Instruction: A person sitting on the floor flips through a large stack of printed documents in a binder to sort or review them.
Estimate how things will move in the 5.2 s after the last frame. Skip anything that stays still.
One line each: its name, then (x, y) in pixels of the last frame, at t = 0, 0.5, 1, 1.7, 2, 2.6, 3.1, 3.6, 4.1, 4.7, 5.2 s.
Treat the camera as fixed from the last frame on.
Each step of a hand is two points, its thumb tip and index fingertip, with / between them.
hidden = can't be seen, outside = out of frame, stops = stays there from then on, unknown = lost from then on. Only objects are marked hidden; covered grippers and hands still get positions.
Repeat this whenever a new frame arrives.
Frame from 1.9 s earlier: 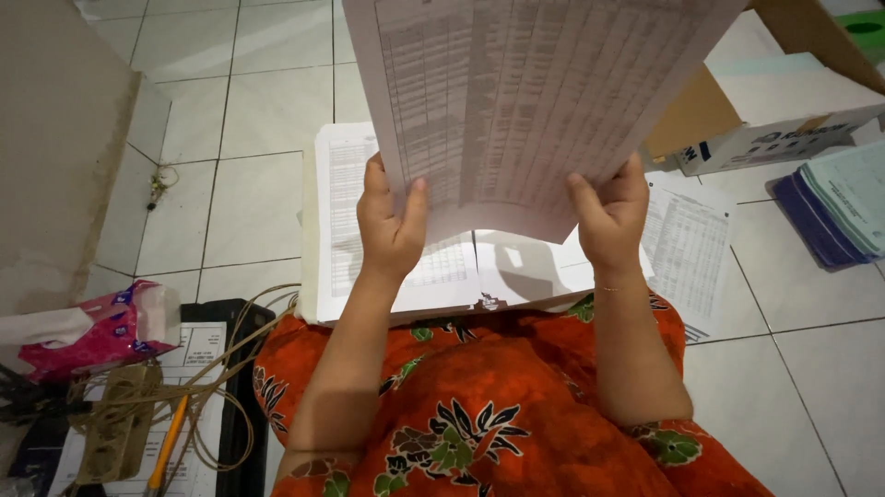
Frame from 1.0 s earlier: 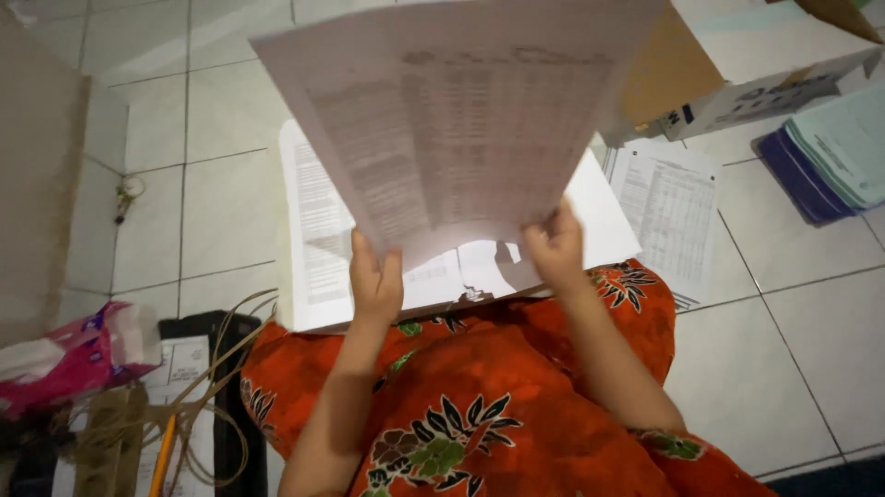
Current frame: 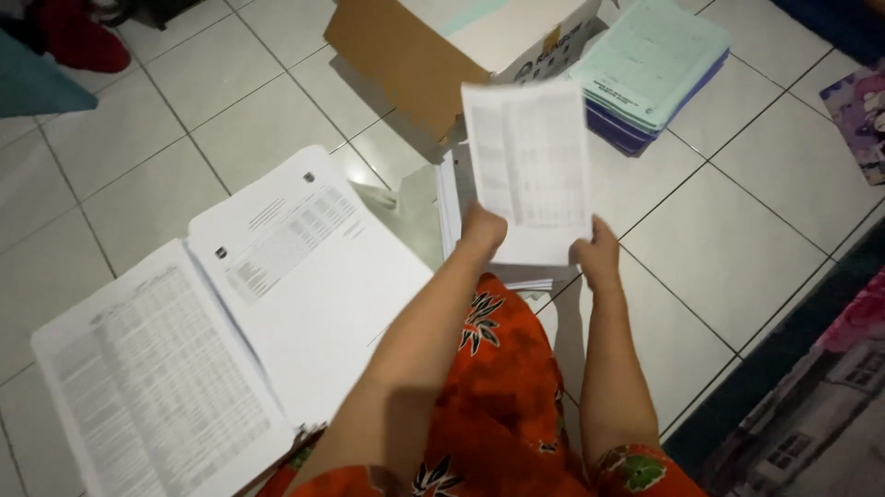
sheaf of papers with full-page table: (530, 173) (502, 208) (499, 216) stops
sheaf of papers with two-logo letterhead: (311, 283) (311, 283) (311, 283) (311, 283) (352, 313) (209, 341) (164, 403) (278, 234) (322, 289) (160, 387) (159, 381)
left hand: (498, 230)/(481, 208) (469, 260)/(461, 262) (472, 194)/(442, 160) outside/(174, 466) outside/(191, 495) outside outside (338, 423)/(304, 377) (316, 397)/(316, 401) outside outside
right hand: (575, 250)/(583, 214) (549, 261)/(550, 230) (530, 229)/(542, 204) (393, 421)/(359, 347) (422, 403)/(385, 367) (279, 410)/(238, 413) (258, 462)/(225, 446) (328, 293)/(278, 283) (395, 368)/(360, 351) (253, 434)/(196, 438) (275, 392)/(262, 386)

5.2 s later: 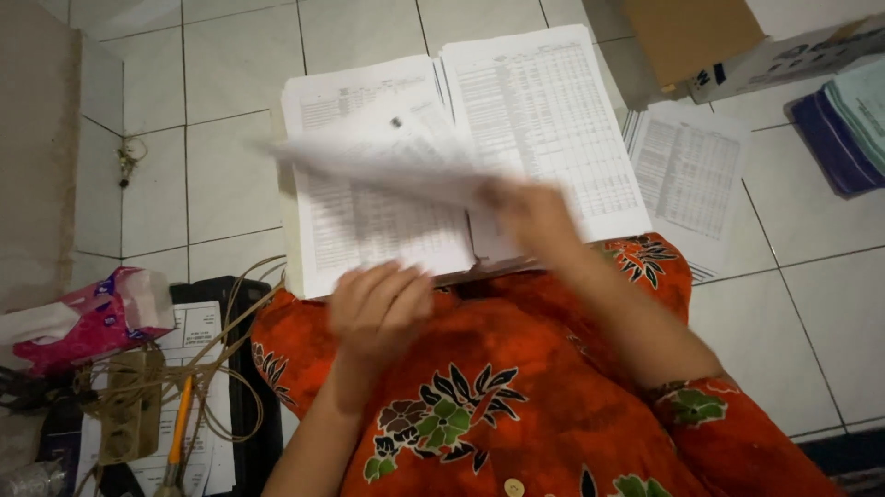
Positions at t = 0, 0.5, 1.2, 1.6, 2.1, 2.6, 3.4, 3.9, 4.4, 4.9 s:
sheaf of papers with two-logo letterhead: (394, 163) (522, 129) (418, 124) (376, 205) (551, 73) (527, 151) (392, 219) (393, 249) (402, 295) (459, 89)
left hand: (430, 281)/(427, 278) (523, 262)/(506, 239) (402, 286)/(357, 238) (365, 302)/(344, 302) (490, 267)/(482, 231) (521, 239)/(507, 232) (376, 318)/(363, 321) (285, 333)/(253, 314) (334, 345)/(311, 299) (346, 196)/(309, 159)
right hand: (497, 214)/(482, 205) (595, 203)/(592, 177) (549, 157)/(517, 134) (429, 285)/(407, 263) (657, 91)/(674, 169) (593, 241)/(574, 216) (441, 293)/(418, 274) (479, 337)/(452, 323) (517, 259)/(521, 194) (580, 165)/(608, 126)

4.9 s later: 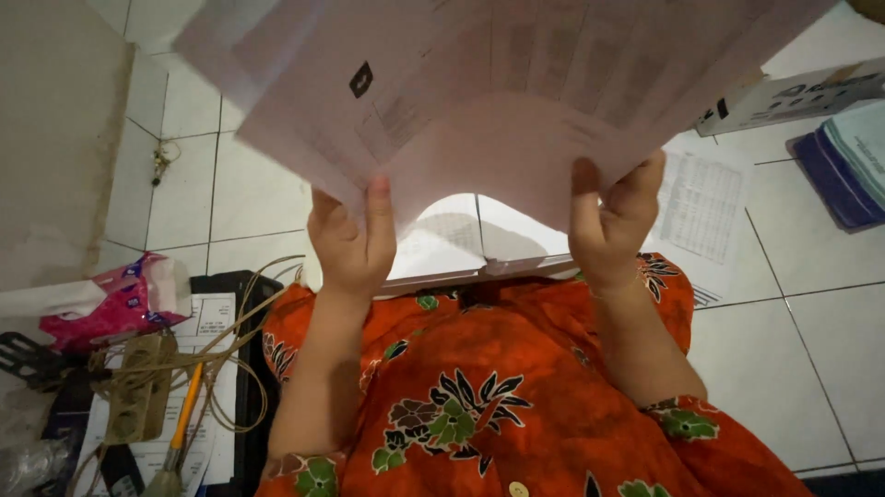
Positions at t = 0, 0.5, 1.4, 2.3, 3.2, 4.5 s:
sheaf of papers with two-logo letterhead: (484, 97) (488, 142) (504, 112) (573, 90) (693, 205) (697, 194)
sheaf of papers with half-page table: (526, 232) (526, 232) (526, 232) (526, 232) (526, 232) (593, 142)
left hand: (378, 182)/(350, 144) (389, 197)/(376, 165) (407, 198)/(406, 171) (511, 189)/(501, 162) (661, 224)/(638, 203) (432, 307)/(397, 239)
right hand: (590, 167)/(616, 131) (568, 178)/(589, 135) (559, 170)/(580, 129) (657, 189)/(663, 169) (723, 265)/(733, 258) (587, 283)/(573, 232)

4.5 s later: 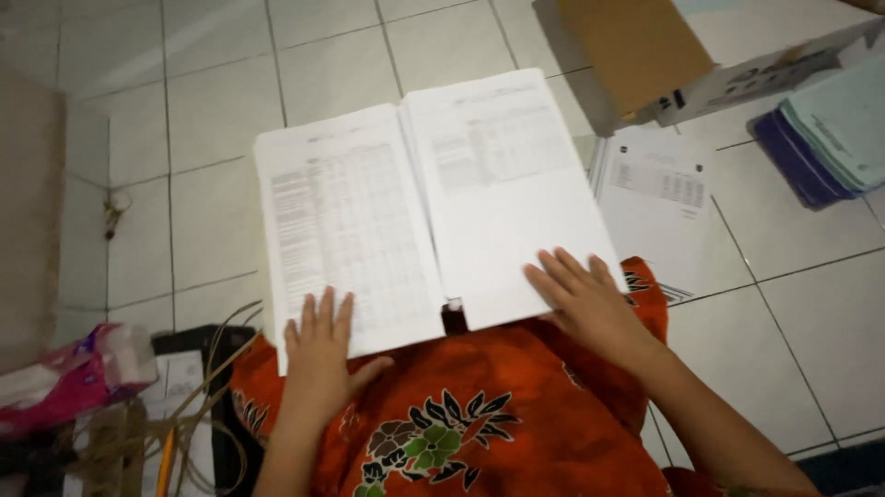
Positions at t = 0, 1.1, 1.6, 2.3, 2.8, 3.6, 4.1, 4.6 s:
sheaf of papers with half-page table: (523, 200) (414, 160) (477, 177) (501, 184) (499, 186) (353, 228) (396, 147) (509, 183)
left hand: (392, 359)/(349, 292) (451, 315)/(442, 283) (485, 308)/(465, 259) (484, 299)/(464, 294) (471, 279)/(474, 269) (357, 347)/(353, 343) (474, 312)/(463, 282) (463, 279)/(454, 285)
right hand: (548, 316)/(527, 267) (513, 185)/(518, 212) (554, 255)/(512, 236) (568, 272)/(538, 240) (555, 271)/(552, 268) (381, 360)/(372, 323) (527, 173)/(512, 185) (541, 265)/(550, 265)

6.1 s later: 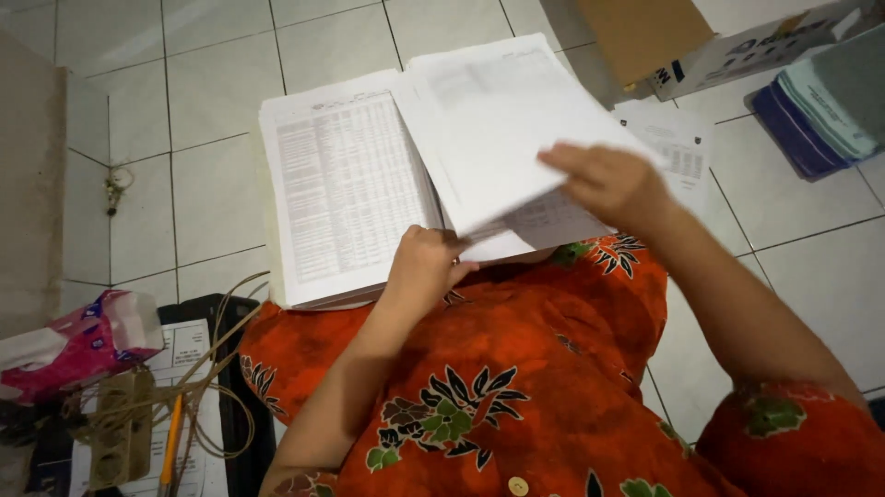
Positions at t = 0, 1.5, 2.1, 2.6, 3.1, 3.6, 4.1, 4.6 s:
sheaf of papers with half-page table: (512, 131) (387, 187) (408, 261) (425, 234) (411, 80) (431, 112) (417, 68) (433, 63)
left hand: (468, 268)/(467, 250) (358, 300)/(358, 300) (305, 313)/(310, 308) (371, 303)/(350, 263) (359, 234)/(340, 211) (354, 214)/(318, 191) (320, 134)/(295, 90) (350, 182)/(341, 154)
right hand: (560, 170)/(576, 182) (403, 284)/(405, 275) (489, 331)/(467, 278) (513, 264)/(522, 266) (523, 190)/(538, 166) (507, 186)/(529, 149) (514, 120)/(541, 56) (503, 151)/(516, 123)

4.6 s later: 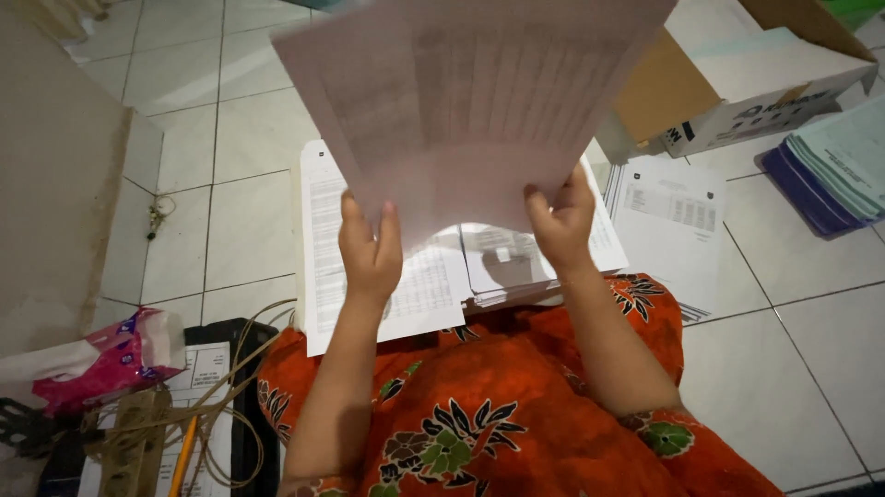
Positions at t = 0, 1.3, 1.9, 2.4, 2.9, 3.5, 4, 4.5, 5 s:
sheaf of papers with half-page table: (470, 110) (673, 219) (681, 218) stops
printed sheets with dense tables: (512, 255) (512, 255) (512, 255) (512, 255) (512, 255) (506, 222) (478, 183) (417, 233) (575, 118)
left hand: (388, 210)/(382, 185) (635, 241)/(616, 225) (736, 112)/(675, 118) (380, 256)/(362, 235) (408, 348)/(366, 293) (390, 327)/(369, 294) (382, 324)/(391, 319) (391, 308)/(390, 305) (524, 291)/(498, 234)
right hand: (529, 190)/(542, 165) (708, 281)/(720, 264) (736, 266)/(759, 262) (642, 272)/(646, 264) (589, 249)/(572, 233) (559, 294)/(546, 273) (507, 211)/(509, 213) (437, 310)/(422, 288) (623, 157)/(616, 161)

